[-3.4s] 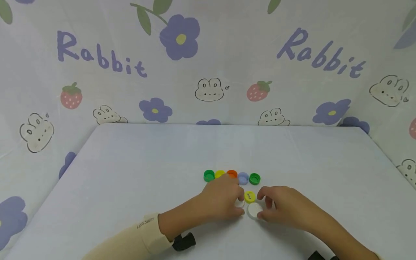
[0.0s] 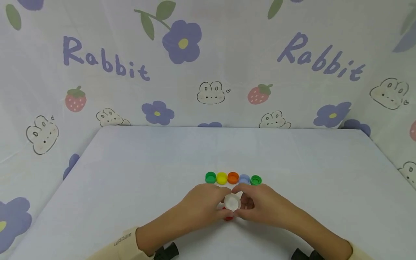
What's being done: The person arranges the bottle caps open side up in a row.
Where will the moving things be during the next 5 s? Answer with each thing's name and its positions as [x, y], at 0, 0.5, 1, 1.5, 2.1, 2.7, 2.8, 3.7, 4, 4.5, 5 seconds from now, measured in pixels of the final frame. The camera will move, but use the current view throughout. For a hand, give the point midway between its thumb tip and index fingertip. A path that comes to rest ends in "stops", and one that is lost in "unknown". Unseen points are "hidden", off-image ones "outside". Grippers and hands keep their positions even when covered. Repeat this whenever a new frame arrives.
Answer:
white bottle cap: [232, 202] [216, 199] [212, 195] [210, 190] stops
white bottle cap: [240, 201] [240, 201] [240, 201] [240, 201] [240, 201] [240, 201] [240, 201] [238, 200] [235, 198] [239, 194] [241, 191]
left hand: [233, 200] [218, 196] [211, 193] [208, 190] [208, 189] [235, 200] [236, 200] [235, 200] [235, 198] [236, 188] [241, 188]
right hand: [235, 199] [221, 196] [217, 191] [216, 187] [225, 187] [246, 197] [244, 197] [241, 197] [239, 198] [243, 188] [245, 184]

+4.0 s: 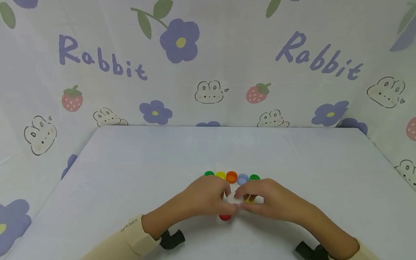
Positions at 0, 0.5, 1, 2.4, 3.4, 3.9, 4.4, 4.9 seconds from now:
white bottle cap: [233, 198] [237, 194] [240, 191] [222, 191] [224, 190] hidden hidden hidden
left hand: [233, 197] [235, 187] [240, 187] [225, 189] [225, 188] [237, 195] stops
right hand: [238, 197] [242, 187] [244, 183] [231, 194] [237, 185] [253, 193] [251, 195] [245, 191]

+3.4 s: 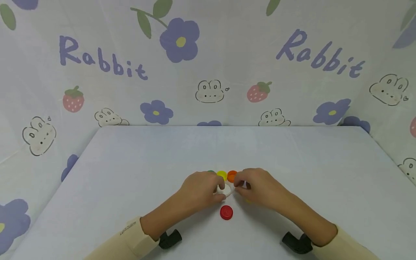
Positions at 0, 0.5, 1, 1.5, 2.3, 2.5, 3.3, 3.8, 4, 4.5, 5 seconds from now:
yellow bottle cap: [250, 198] [250, 198] [250, 198] [246, 195] [246, 194] [246, 195] [244, 200] [241, 194] [241, 191] [239, 188] [237, 188]
left hand: [226, 187] [238, 195] [243, 194] [240, 194] [244, 189] [245, 190] [241, 200] [239, 192] [238, 190] [235, 185] [231, 200]
right hand: [238, 185] [254, 193] [252, 194] [246, 191] [248, 187] [249, 188] [246, 197] [245, 191] [244, 189] [242, 185] [240, 199]

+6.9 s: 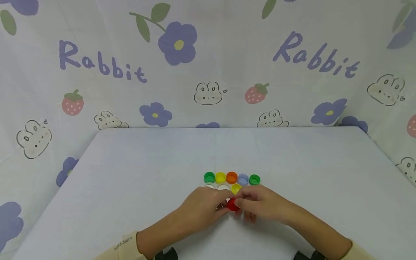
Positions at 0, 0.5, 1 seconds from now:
red bottle cap: [233, 205] [237, 201] [246, 206]
left hand: [233, 198] [237, 196] [245, 201]
right hand: [236, 198] [239, 191] [247, 201]

